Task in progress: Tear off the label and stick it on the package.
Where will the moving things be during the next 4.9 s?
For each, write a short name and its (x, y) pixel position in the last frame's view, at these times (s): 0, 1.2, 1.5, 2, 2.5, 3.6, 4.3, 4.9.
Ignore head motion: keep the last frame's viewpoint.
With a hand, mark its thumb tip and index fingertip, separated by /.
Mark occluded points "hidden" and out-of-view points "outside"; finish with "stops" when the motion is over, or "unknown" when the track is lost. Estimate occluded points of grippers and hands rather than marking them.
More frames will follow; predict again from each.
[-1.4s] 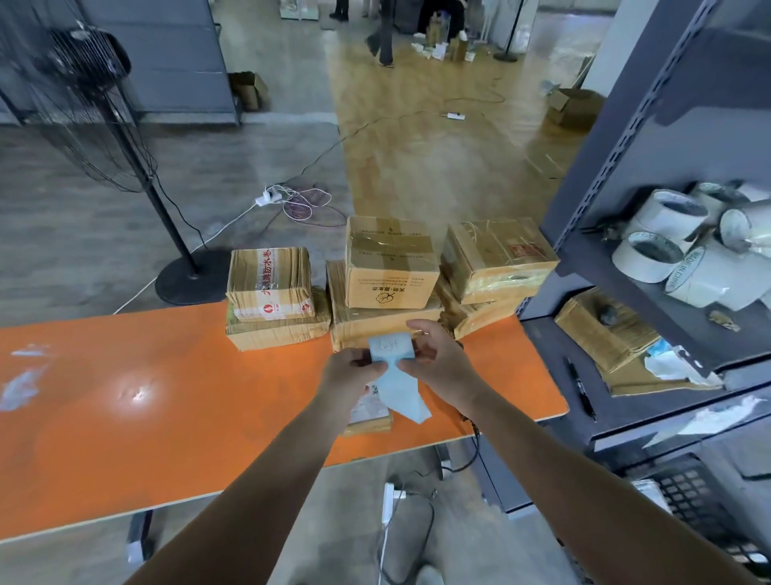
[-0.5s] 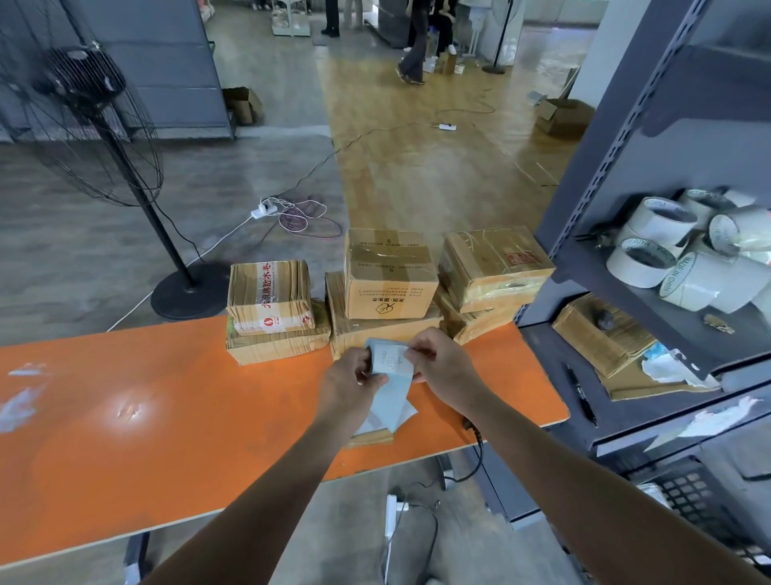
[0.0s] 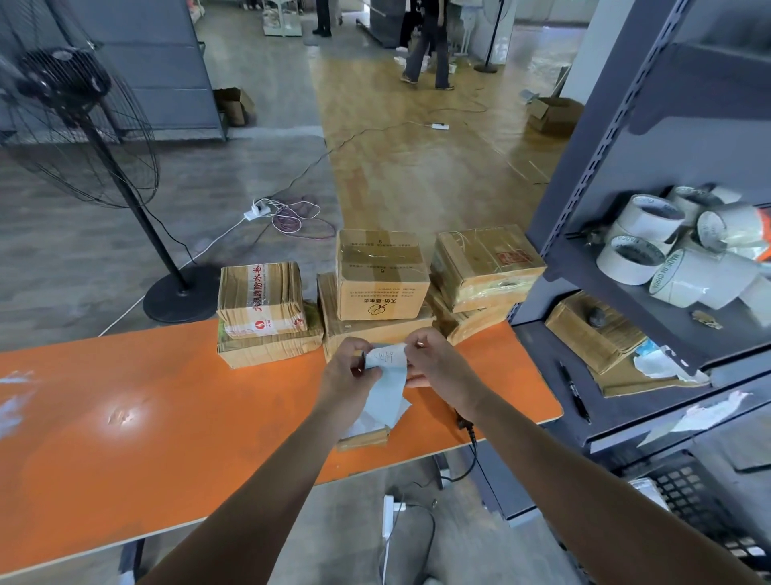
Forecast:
label roll with blue backing: (387, 361) (416, 391) (415, 395) (425, 388) stops
small white label: (388, 359) (392, 385) (384, 393) (366, 402) (360, 419) (360, 422) (397, 404) (574, 581)
small flat cardboard package marked 247: (364, 428) (364, 428) (364, 428) (364, 428) (364, 428) (354, 401) (394, 395) (567, 570)
left hand: (378, 368)/(375, 350) (376, 393)/(384, 390) (368, 399)/(372, 393) (357, 411)/(356, 410) (340, 416)/(339, 416) (355, 429)/(327, 423) (358, 383)/(354, 404) (535, 521)/(506, 510)
right hand: (403, 346)/(403, 347) (411, 393)/(418, 384) (415, 375)/(420, 385) (379, 388)/(382, 394) (375, 405)/(380, 411) (365, 425)/(380, 402) (409, 369)/(416, 379) (598, 555)/(600, 554)

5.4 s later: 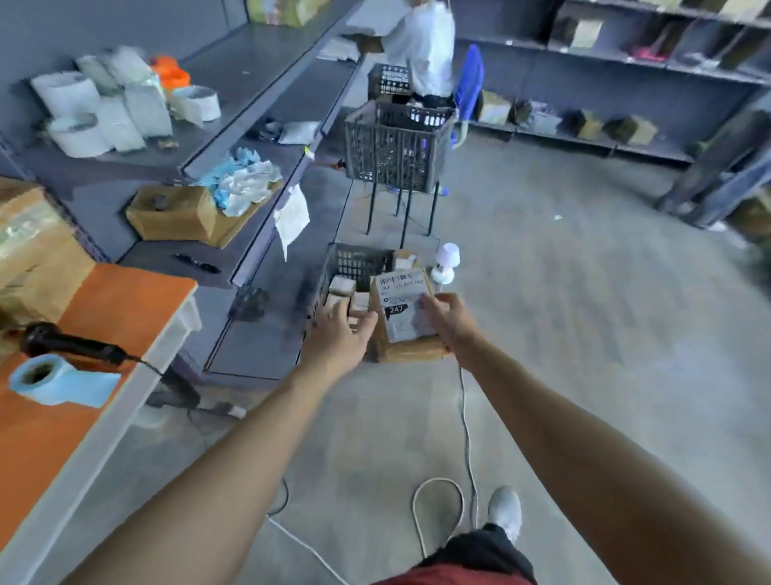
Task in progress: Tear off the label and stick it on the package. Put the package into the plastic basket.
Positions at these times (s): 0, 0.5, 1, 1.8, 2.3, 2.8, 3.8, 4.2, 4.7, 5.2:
small white label: (416, 321) (647, 287) (650, 227) (488, 147) (424, 170) (383, 258) (377, 279) stops
small flat cardboard package marked 247: (406, 314) (626, 282) (630, 228) (472, 156) (412, 179) (374, 262) (369, 281) stops
left hand: (370, 312)/(344, 300) (595, 279)/(557, 263) (602, 229)/(571, 216) (457, 166)/(431, 168) (405, 194)/(387, 203) (368, 266)/(352, 273) (365, 281)/(351, 287) (367, 284)/(354, 288) (359, 280)/(344, 287) (372, 247)/(353, 256)
right hand: (419, 294)/(426, 302) (641, 268)/(639, 275) (641, 217)/(638, 222) (469, 150)/(468, 156) (406, 182)/(404, 184) (369, 264)/(364, 261) (371, 285)/(353, 277) (369, 286)/(362, 282) (357, 282)/(348, 277) (368, 241)/(356, 234)

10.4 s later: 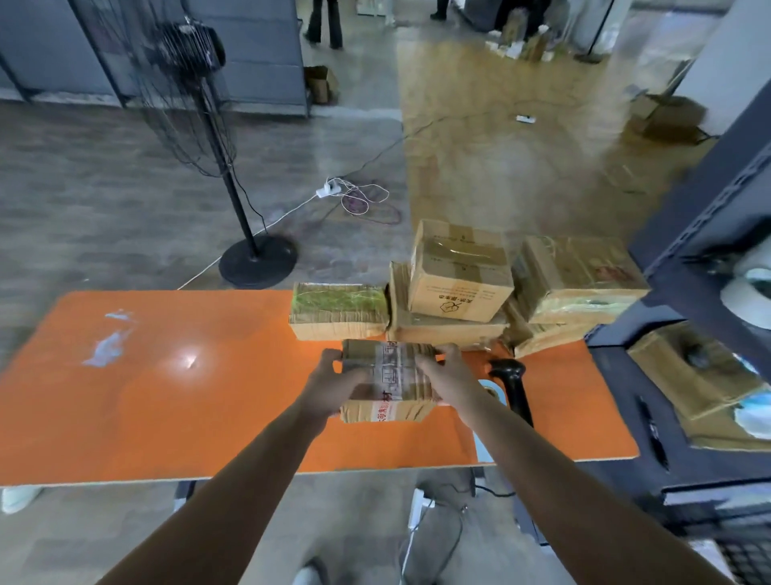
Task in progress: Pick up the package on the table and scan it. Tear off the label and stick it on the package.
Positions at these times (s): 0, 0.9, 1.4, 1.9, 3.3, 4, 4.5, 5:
cardboard box with red-and-white tape: (387, 380) (400, 393) (405, 402) (423, 397) (423, 401) (431, 401) (421, 383) (416, 401)
black barcode scanner: (516, 388) (516, 388) (516, 388) (513, 385) (461, 385) (478, 388) (545, 397) (542, 394)
left hand: (364, 371)/(350, 362) (368, 417)/(364, 377) (375, 405)/(349, 382) (417, 399)/(394, 365) (412, 413)/(382, 367) (428, 407)/(399, 360) (484, 400)/(456, 355) (493, 398)/(467, 357)
right hand: (417, 356)/(430, 352) (424, 407)/(446, 381) (423, 427)/(458, 391) (501, 390)/(520, 380) (442, 370)/(446, 385) (458, 374)/(464, 386) (523, 400)/(530, 403) (526, 399)/(527, 391)

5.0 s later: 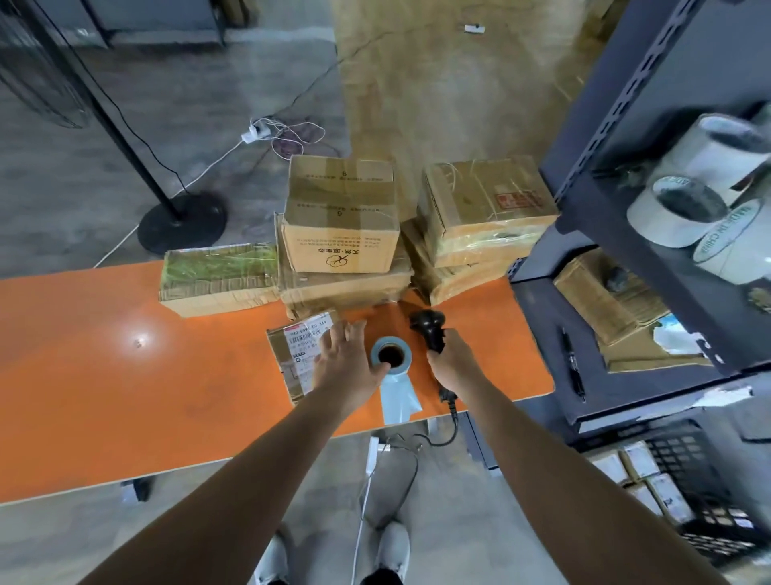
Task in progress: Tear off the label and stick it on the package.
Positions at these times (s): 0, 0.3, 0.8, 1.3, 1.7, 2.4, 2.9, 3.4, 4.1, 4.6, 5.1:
label roll with blue backing: (390, 357) (387, 357) (380, 350) (357, 319) (332, 328) (330, 328) (332, 332) (353, 342) (403, 355) (387, 360) (393, 364)
small white label: hidden hidden hidden (361, 309) (339, 322) (336, 326) (339, 332) (360, 346) (365, 342) (350, 353) (323, 358)
left hand: (387, 359)/(360, 316) (379, 359)/(354, 318) (357, 362)/(348, 345) (358, 341)/(334, 307) (327, 351)/(314, 298) (325, 354)/(321, 294) (327, 346)/(318, 315) (338, 346)/(333, 341) (348, 344)/(350, 342) (331, 356)/(335, 352) (302, 365)/(306, 361)
right hand: (434, 351)/(438, 342) (401, 349)/(403, 351) (385, 361)/(397, 366) (375, 329)/(386, 314) (354, 348)/(359, 301) (362, 321)/(364, 315) (370, 327)/(362, 336) (390, 332)/(388, 325) (402, 338)/(407, 334) (376, 347)/(387, 344) (339, 341)/(344, 351)

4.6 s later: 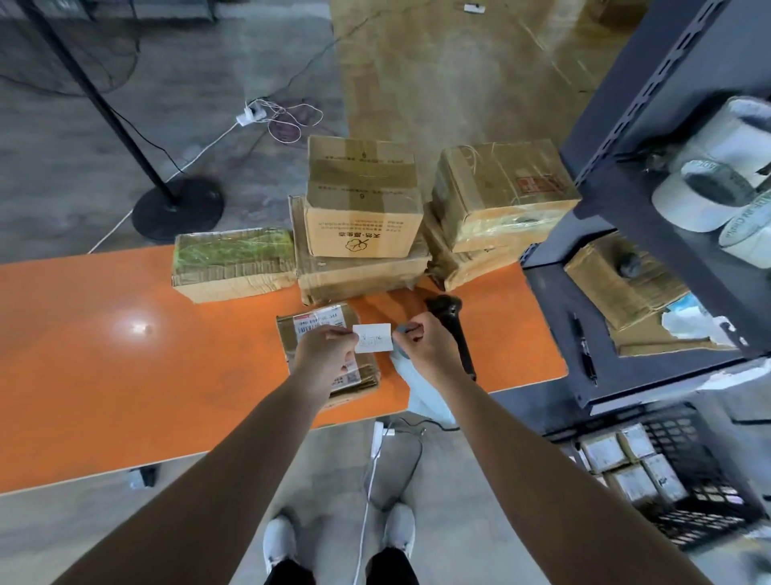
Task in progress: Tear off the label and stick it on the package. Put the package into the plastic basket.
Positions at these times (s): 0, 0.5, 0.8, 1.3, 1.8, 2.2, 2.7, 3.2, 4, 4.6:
cardboard box with red-and-white tape: (328, 353) (328, 353) (328, 353) (328, 353) (324, 355) (326, 356) (324, 352) (339, 328) (528, 547) outside
small white label: (372, 338) (345, 343) (333, 367) (325, 373) (329, 371) (329, 369) (326, 368) (342, 335) (534, 574) outside
left hand: (354, 340)/(358, 336) (325, 349)/(329, 346) (310, 371)/(316, 371) (295, 367)/(301, 371) (315, 360)/(287, 362) (316, 357)/(287, 359) (302, 355)/(284, 354) (309, 322)/(296, 330) (501, 515)/(479, 460) outside
right hand: (396, 331)/(406, 328) (361, 326)/(366, 335) (346, 348)/(352, 351) (336, 359)/(346, 367) (333, 352)/(361, 338) (332, 352)/(362, 341) (339, 354)/(355, 342) (358, 314)/(370, 299) (578, 573)/(601, 558) outside

